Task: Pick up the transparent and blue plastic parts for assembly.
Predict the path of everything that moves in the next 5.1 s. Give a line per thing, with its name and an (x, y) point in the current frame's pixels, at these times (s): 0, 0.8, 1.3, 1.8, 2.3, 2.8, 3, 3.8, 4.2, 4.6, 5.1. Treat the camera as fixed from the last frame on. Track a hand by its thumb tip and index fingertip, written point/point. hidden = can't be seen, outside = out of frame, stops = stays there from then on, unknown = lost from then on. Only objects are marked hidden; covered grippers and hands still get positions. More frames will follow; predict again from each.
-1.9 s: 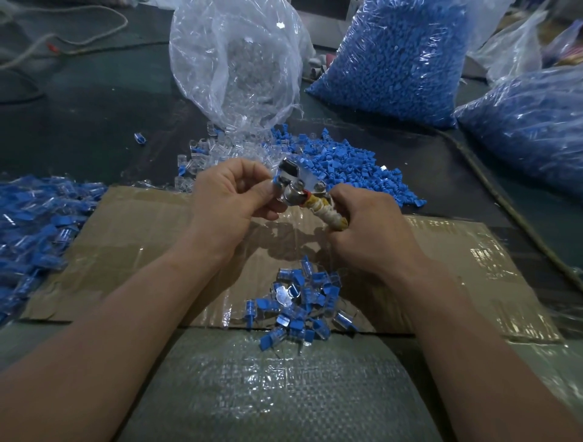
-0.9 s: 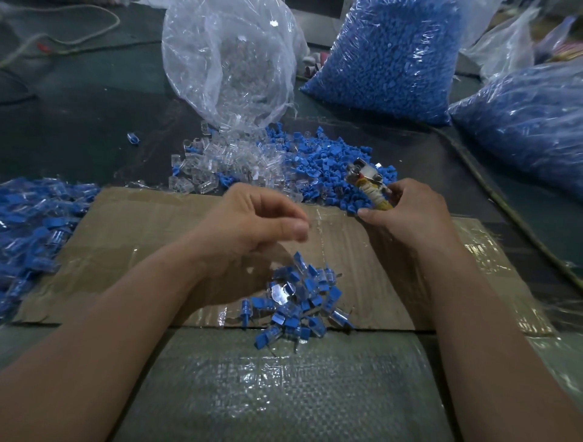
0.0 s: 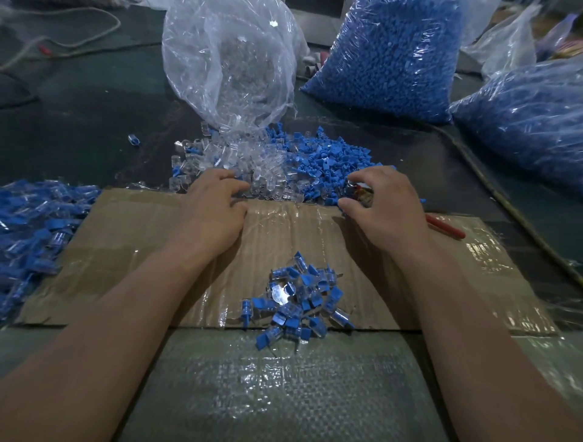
clear plastic shell: hidden hidden hidden hidden (269, 197) (285, 209) (286, 207) (291, 198) (285, 199) (284, 198) (291, 204)
left hand: (244, 194)/(247, 174) (252, 196)/(264, 169) (242, 196)/(262, 172) (228, 195)/(241, 161) (272, 191)/(275, 193) (279, 206)/(285, 207) (280, 205)/(285, 206) (290, 211)/(290, 203) (283, 202)/(283, 198) (285, 198)/(284, 195) (291, 208)/(295, 199)
right hand: (337, 194)/(347, 170) (334, 195)/(338, 175) (332, 196)/(337, 177) (334, 197)/(338, 174) (329, 197)/(328, 193) (331, 182)/(332, 182) (318, 186)/(316, 172) (286, 206)/(297, 197) (295, 195)/(295, 199) (296, 197)/(299, 202) (283, 209)/(297, 215)

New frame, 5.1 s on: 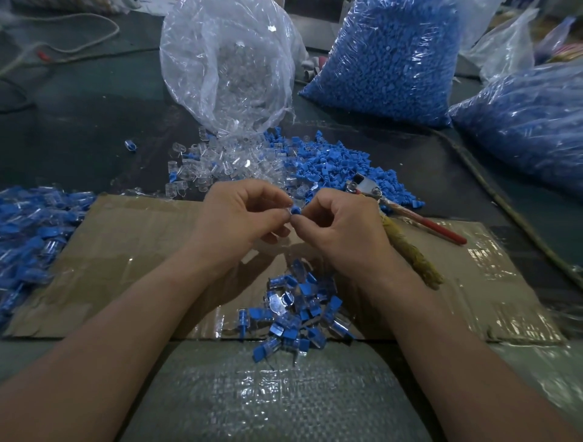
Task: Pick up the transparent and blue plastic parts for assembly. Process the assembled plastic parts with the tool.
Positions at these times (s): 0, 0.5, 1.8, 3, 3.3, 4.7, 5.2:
metal pliers with red and yellow handles: (392, 214) (392, 214) (392, 214) (373, 186) (345, 192) (317, 212) (319, 210)
clear plastic shell: (290, 211) (286, 207) (287, 212) (276, 198) (269, 187) (274, 192) (274, 191)
blue plastic insert: (295, 210) (291, 206) (292, 212) (280, 195) (273, 183) (275, 188) (275, 187)
left hand: (289, 214)/(293, 205) (289, 213)/(288, 206) (286, 218)/(285, 214) (280, 203)/(276, 199) (270, 191)/(269, 184) (276, 197)/(275, 194) (272, 194)/(272, 190)
right hand: (282, 216)/(296, 221) (285, 216)/(283, 182) (292, 217)/(285, 187) (374, 211)/(378, 179) (357, 209)/(348, 180) (320, 228)/(319, 218) (323, 223)/(320, 207)

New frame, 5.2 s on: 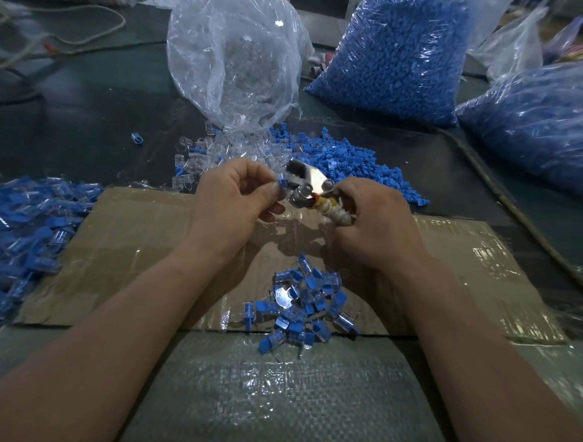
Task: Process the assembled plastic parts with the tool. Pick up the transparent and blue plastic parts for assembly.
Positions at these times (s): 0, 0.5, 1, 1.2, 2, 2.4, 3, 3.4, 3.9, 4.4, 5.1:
metal pliers with red and yellow handles: (326, 205) (371, 194) (381, 205) (382, 206) (406, 218) stops
clear plastic shell: (281, 186) (296, 234) hidden hidden hidden hidden hidden hidden hidden hidden hidden
blue plastic insert: (281, 182) (298, 238) hidden hidden hidden hidden hidden hidden hidden hidden hidden
clear plastic shell: hidden hidden hidden hidden (268, 207) (282, 201) (295, 203) (296, 206) (294, 198) stops
blue plastic insert: hidden hidden hidden hidden hidden (335, 195) (303, 197) (302, 200) stops
left hand: (278, 189)/(279, 185) (299, 235)/(295, 227) (277, 196)/(279, 194) (279, 202)/(283, 178) (268, 200)/(276, 185) (283, 204)/(295, 173) (299, 212)/(307, 197) (297, 211)/(304, 196) (297, 208)/(297, 195) (297, 205)/(300, 198) (296, 207)/(294, 202)
right hand: (328, 219)/(326, 203) (347, 206)/(381, 195) (359, 215)/(397, 207) (359, 216)/(398, 213) (343, 204)/(340, 196) (333, 187)/(331, 186) (306, 195)/(307, 195) (302, 203)/(306, 205) (294, 206)/(302, 195) (298, 204)/(298, 173) (291, 211)/(291, 176)

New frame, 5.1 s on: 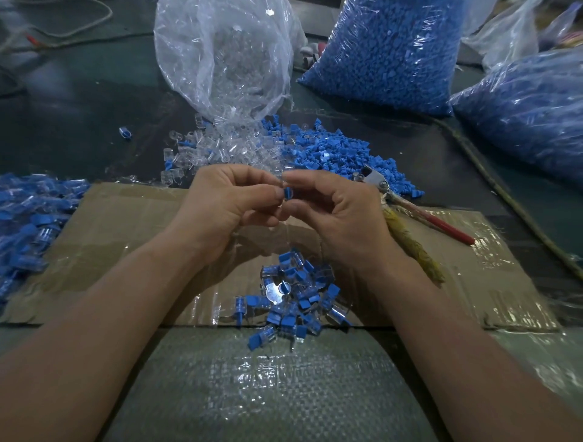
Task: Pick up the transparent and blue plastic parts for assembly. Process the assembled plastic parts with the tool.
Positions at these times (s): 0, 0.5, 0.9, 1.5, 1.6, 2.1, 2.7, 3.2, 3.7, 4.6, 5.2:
metal pliers with red and yellow handles: (394, 209) (394, 209) (394, 209) (385, 206) (385, 206) (383, 178) (325, 188) (314, 197) (314, 197) (320, 195) (356, 207)
clear plastic shell: (284, 192) (285, 197) (285, 197) (280, 190) (280, 190) (273, 186) (269, 175) (268, 174) (269, 178) (272, 175) (295, 247)
blue plastic insert: (289, 192) (290, 196) (289, 197) (284, 189) (284, 189) (277, 183) (271, 171) (270, 171) (269, 173) (272, 170) (295, 254)
left hand: (286, 199)/(284, 194) (286, 207)/(288, 196) (288, 205)/(287, 202) (282, 196)/(280, 191) (281, 196)/(279, 191) (276, 191)/(274, 188) (269, 177)/(268, 173) (269, 178)/(269, 172) (267, 181)/(269, 174) (265, 178)/(267, 174) (300, 238)/(302, 241)
right hand: (282, 203)/(281, 168) (290, 198)/(286, 174) (283, 205)/(284, 178) (360, 224)/(398, 203) (360, 224)/(397, 205) (380, 205)/(385, 198) (329, 207)/(332, 188) (315, 215)/(318, 195) (314, 215)/(314, 202) (319, 211)/(321, 193) (338, 234)/(361, 208)

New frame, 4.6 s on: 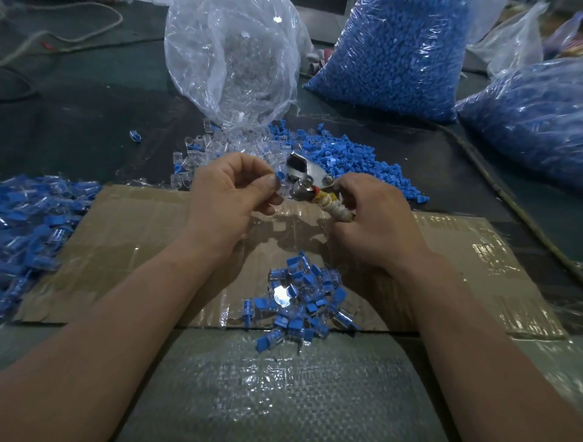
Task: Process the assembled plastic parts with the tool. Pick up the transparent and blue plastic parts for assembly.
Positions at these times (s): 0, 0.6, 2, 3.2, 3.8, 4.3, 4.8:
metal pliers with red and yellow handles: (328, 200) (363, 212) (409, 225) stops
clear plastic shell: (280, 180) (303, 251) hidden hidden hidden hidden hidden
blue plastic insert: (281, 175) (303, 258) hidden hidden hidden hidden hidden
clear plastic shell: hidden hidden (271, 202) (291, 194) (292, 198) (293, 198) (298, 202)
left hand: (273, 183)/(275, 179) (308, 242)/(309, 245) (255, 193)/(273, 189) (287, 197)/(289, 189) (295, 201)/(300, 191) (298, 204)/(295, 196) (295, 209)/(299, 201)
right hand: (326, 215)/(328, 198) (344, 238)/(367, 213) (359, 204)/(354, 197) (304, 191)/(310, 189) (286, 206)/(297, 197) (290, 209)/(286, 174) (302, 206)/(298, 173)

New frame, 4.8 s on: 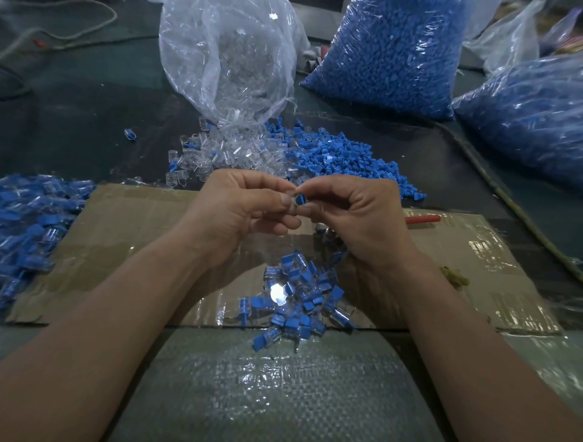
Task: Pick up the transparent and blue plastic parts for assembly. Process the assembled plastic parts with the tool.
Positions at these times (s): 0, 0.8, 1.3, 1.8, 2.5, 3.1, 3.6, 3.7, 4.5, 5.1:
metal pliers with red and yellow handles: (408, 221) (408, 221) (408, 221) (369, 238) (371, 191) (329, 195) (323, 199) (324, 200) (319, 201) (352, 206)
clear plastic shell: (295, 200) (296, 203) (293, 202) (285, 195) (280, 189) (277, 178) (279, 180) (279, 180) (277, 180) (307, 233)
blue plastic insert: (301, 199) (301, 203) (297, 203) (289, 194) (282, 185) (281, 174) (280, 176) (280, 176) (277, 176) (312, 237)
left hand: (292, 207)/(296, 199) (298, 212)/(297, 204) (292, 209)/(292, 203) (286, 200)/(285, 194) (281, 192)/(280, 187) (281, 178)/(279, 174) (279, 182)/(282, 176) (278, 182)/(281, 176) (276, 182)/(279, 176) (307, 238)/(307, 231)
right hand: (299, 204)/(294, 171) (296, 209)/(291, 184) (297, 215)/(296, 184) (364, 268)/(352, 213) (373, 216)/(380, 213) (326, 215)/(333, 196) (318, 218)/(327, 203) (318, 218)/(331, 210) (316, 216)/(321, 205) (329, 223)/(360, 206)

